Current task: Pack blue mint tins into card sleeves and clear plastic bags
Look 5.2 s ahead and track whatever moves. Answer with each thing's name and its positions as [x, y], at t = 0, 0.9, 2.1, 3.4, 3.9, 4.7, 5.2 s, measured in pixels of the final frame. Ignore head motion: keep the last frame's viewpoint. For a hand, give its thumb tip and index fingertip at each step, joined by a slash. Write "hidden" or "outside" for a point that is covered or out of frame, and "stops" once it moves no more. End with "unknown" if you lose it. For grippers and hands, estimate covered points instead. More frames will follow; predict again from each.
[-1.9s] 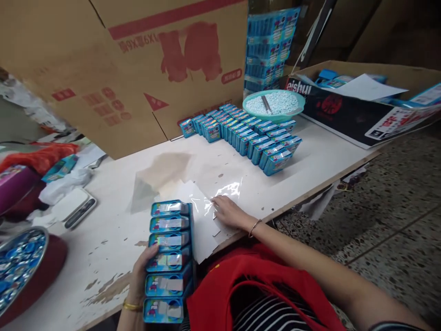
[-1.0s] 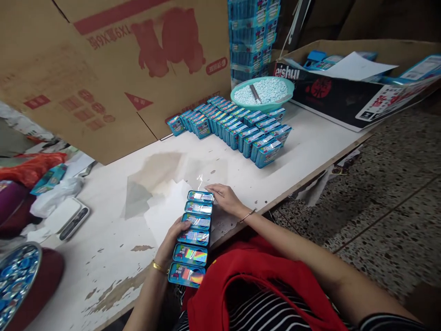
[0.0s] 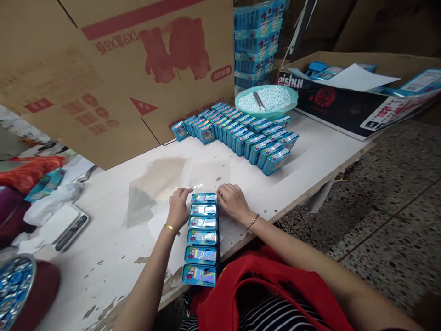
tray of six blue mint tins: [203, 237] [203, 237] [201, 245] [212, 221] [214, 220] outside outside
clear plastic bag: [203, 177] [202, 176] [200, 212] [211, 217] [214, 216] outside outside
left hand: [193, 201]/[194, 192] [187, 204]/[185, 214] [188, 239]/[188, 245] [163, 231]/[179, 230] [176, 231]/[180, 232] outside unknown
right hand: [218, 192]/[219, 197] [216, 207]/[217, 213] [221, 234]/[221, 238] [244, 204]/[249, 214] [244, 204]/[250, 209] outside outside

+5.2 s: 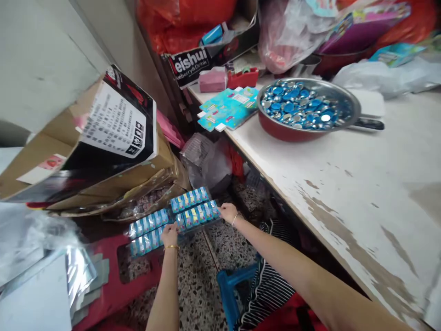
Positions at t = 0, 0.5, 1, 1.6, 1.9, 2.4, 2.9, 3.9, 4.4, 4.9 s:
tray of six blue mint tins: [198, 216] [206, 202] [226, 210] stops
clear plastic bag: [198, 216] [206, 202] [226, 210] stops
right hand: [218, 209]/[221, 214] [255, 233]/[250, 229] unknown

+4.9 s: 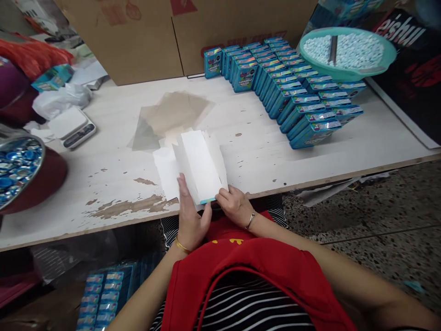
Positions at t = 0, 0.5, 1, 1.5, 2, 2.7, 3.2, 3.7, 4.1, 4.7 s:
white and blue card sleeve: [201, 165] [201, 160] [202, 172] [210, 187] [213, 190] [207, 172] [218, 172] [216, 176] [217, 176] [222, 175]
left hand: [207, 201]/[187, 178] [215, 200]/[215, 194] [234, 201]/[236, 195] [203, 174]/[204, 169] [203, 171]/[206, 173] [213, 192]/[213, 190] [216, 189]/[212, 185] [206, 189]/[208, 187] [208, 189]/[209, 187] [229, 195]/[229, 191]
right hand: [217, 197]/[218, 202] [218, 194]/[218, 197] [232, 172]/[223, 165] [226, 185]/[221, 171] [230, 173]/[226, 175] [228, 155]/[225, 157] [233, 186]/[226, 181] [233, 186]/[231, 184] [230, 188]/[235, 188] [242, 172]/[242, 173]

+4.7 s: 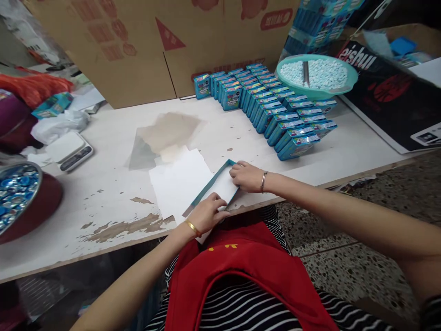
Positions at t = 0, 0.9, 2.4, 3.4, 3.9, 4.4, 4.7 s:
white and blue card sleeve: [217, 191] [220, 183] [222, 177] [219, 173] [261, 188] [278, 185] [279, 186]
three blue mint tins: [296, 144] [296, 144] [296, 144] [296, 144] [296, 144] [299, 129] [294, 130]
left hand: [225, 212]/[225, 208] [230, 213]/[225, 215] [230, 195]/[212, 177] [227, 206]/[225, 209] [311, 146]/[306, 105] [299, 142]/[305, 116] [295, 137]/[302, 101]
right hand: [236, 187]/[237, 188] [245, 208]/[232, 204] [235, 211]/[243, 185] [229, 197]/[236, 168] [272, 196]/[277, 174] [289, 197]/[301, 179] [288, 196]/[305, 175]

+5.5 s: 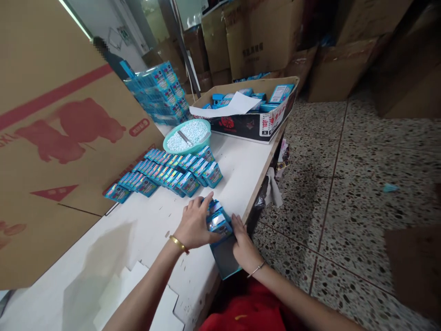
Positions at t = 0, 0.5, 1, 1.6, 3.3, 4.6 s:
white and blue card sleeve: [224, 246] [223, 246] [220, 245] [216, 236] [213, 237] [192, 254]
three blue mint tins: [216, 219] [214, 218] [211, 215] [206, 208] [201, 211] [180, 224]
three blue mint tins: [209, 172] [209, 172] [209, 172] [209, 172] hidden [189, 257]
left hand: [218, 238]/[212, 195] [215, 237]/[213, 198] [212, 230]/[211, 201] [211, 223]/[209, 203] unknown
right hand: [237, 242]/[227, 217] [236, 242]/[225, 217] [236, 241]/[222, 218] [233, 242]/[222, 226] [217, 209]/[214, 197] [203, 248]/[196, 228]

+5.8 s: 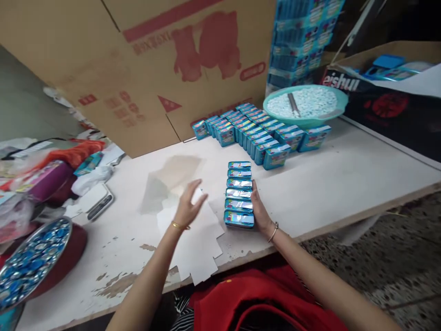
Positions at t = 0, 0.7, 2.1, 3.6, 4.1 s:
white and blue card sleeve: [240, 207] [233, 201] [233, 201] [233, 201] [244, 197]
three blue mint tins: [239, 175] [232, 173] [232, 173] [232, 173] [242, 166]
three blue mint tins: [239, 207] [235, 202] [235, 202] [235, 202] [246, 198]
clear plastic bag: hidden [165, 186] hidden [300, 184] [279, 188]
left hand: [205, 195]/[202, 181] [156, 186]/[158, 194] unknown
right hand: [255, 193]/[252, 179] [192, 217]/[192, 215] [302, 192]/[304, 188] [286, 193]/[278, 191] [258, 200]/[254, 202]

